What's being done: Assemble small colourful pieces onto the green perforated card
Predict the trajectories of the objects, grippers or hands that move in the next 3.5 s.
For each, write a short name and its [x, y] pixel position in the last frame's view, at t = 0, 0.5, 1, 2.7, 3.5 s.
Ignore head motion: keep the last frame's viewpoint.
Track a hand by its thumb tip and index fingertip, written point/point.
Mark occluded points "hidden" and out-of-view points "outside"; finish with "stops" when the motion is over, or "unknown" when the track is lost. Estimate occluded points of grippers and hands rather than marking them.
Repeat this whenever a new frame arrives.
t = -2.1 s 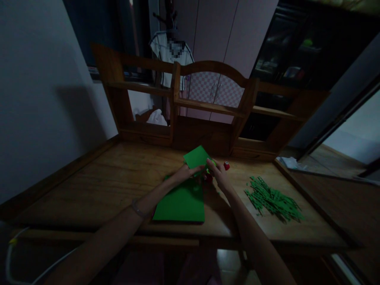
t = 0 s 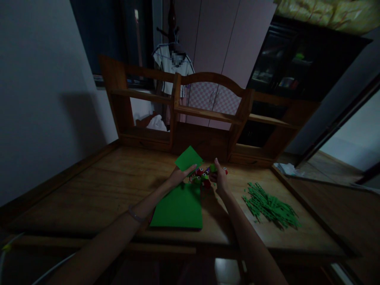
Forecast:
left hand: [197, 167]/[196, 168] [194, 164]/[192, 169] [192, 164]/[191, 169] [190, 163]/[185, 176] [190, 163]/[188, 173]
right hand: [218, 161]/[213, 171] [225, 159]/[214, 169] [220, 159]/[212, 170] [216, 162]/[208, 169] unknown

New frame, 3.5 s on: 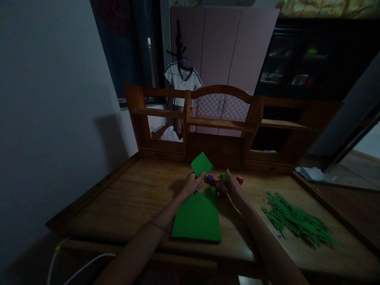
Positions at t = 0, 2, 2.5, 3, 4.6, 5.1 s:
green perforated card: [201, 165] [205, 169] stops

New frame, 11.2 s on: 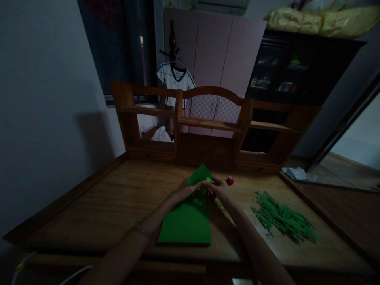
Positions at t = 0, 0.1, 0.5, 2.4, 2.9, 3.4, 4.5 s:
green perforated card: [199, 175] [200, 176] [200, 176] [196, 170] [194, 168] stops
lime green craft punch: [208, 180] [208, 181] [209, 181] [207, 179] [216, 176] [217, 185] [213, 187]
left hand: [204, 182]/[204, 186] [204, 182]/[204, 187] [203, 183]/[202, 190] [200, 178]/[200, 182] [199, 177]/[197, 181] stops
right hand: [206, 183]/[206, 184] [206, 183]/[206, 184] [205, 183]/[206, 185] [206, 183]/[205, 182] [221, 172]/[217, 176] [217, 178]/[217, 182] [211, 186]/[209, 184]

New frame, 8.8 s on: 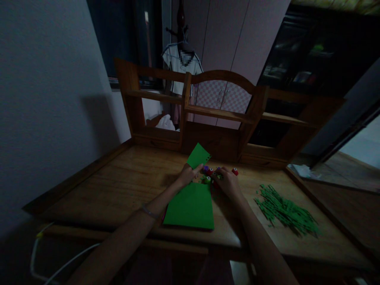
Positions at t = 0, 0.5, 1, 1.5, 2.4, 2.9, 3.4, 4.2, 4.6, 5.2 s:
green perforated card: [198, 156] [198, 155] [198, 159] [197, 159] [196, 158] [197, 159] [201, 161] [203, 163] stops
red craft punch: [235, 171] [235, 171] [235, 170] [237, 172] [232, 162] [228, 162] [218, 166] [214, 168] stops
left hand: [202, 165]/[201, 171] [202, 165]/[200, 171] [203, 165]/[201, 172] [203, 165]/[202, 172] [202, 164]/[199, 173] [203, 166]/[201, 172] [205, 168]/[206, 170] [207, 168]/[208, 168] [208, 169]/[209, 170] [209, 173]/[210, 172]
right hand: [214, 175]/[215, 174] [216, 174]/[216, 173] [235, 169]/[235, 166] [234, 172]/[237, 172] [230, 164]/[231, 155] [232, 163]/[228, 159] [219, 169]/[218, 165] [214, 172]/[214, 167] [214, 172]/[213, 169] [215, 170]/[213, 170]

